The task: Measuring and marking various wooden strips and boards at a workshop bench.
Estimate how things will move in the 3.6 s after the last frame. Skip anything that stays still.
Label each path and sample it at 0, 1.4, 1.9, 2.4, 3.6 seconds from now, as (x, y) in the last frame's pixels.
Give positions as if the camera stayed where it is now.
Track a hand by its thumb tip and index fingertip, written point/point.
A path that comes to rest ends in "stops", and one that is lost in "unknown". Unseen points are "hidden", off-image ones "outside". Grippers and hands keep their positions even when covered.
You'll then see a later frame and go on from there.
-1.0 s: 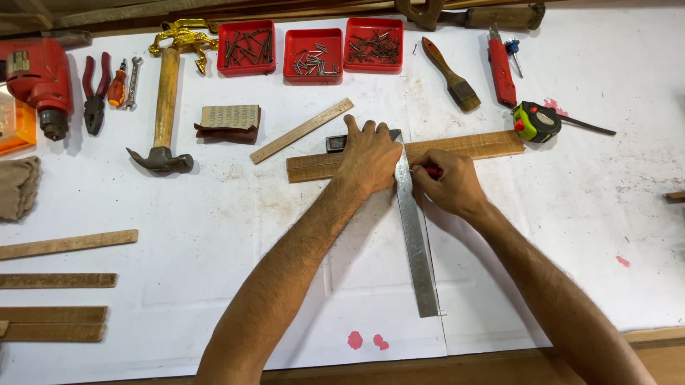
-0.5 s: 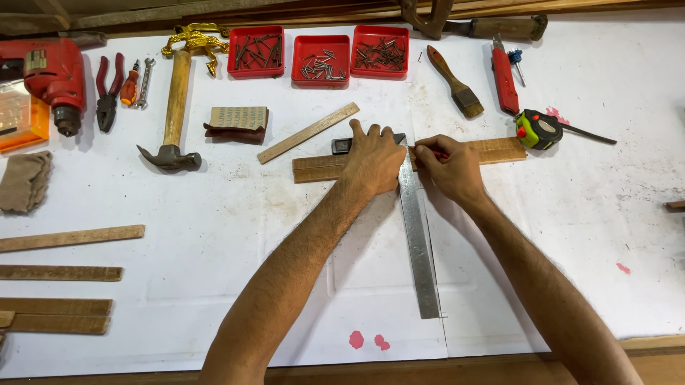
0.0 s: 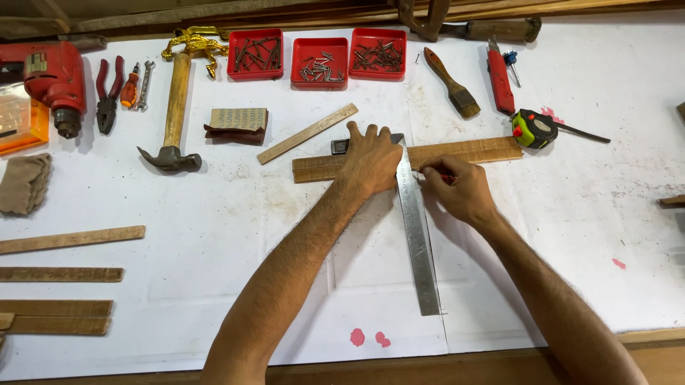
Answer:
steel try square with black handle: (414, 224) (309, 195) (320, 185) (323, 185) (316, 187)
red pencil: (442, 176) (359, 173) (419, 157) (416, 165) (413, 165)
left hand: (384, 169)/(380, 167) (297, 209)/(288, 186) (289, 204)/(287, 174) (293, 205)/(289, 175) (286, 204)/(277, 185)
right hand: (425, 174)/(424, 174) (348, 209)/(352, 190) (397, 192)/(403, 171) (398, 188)/(403, 174) (396, 190)/(401, 176)

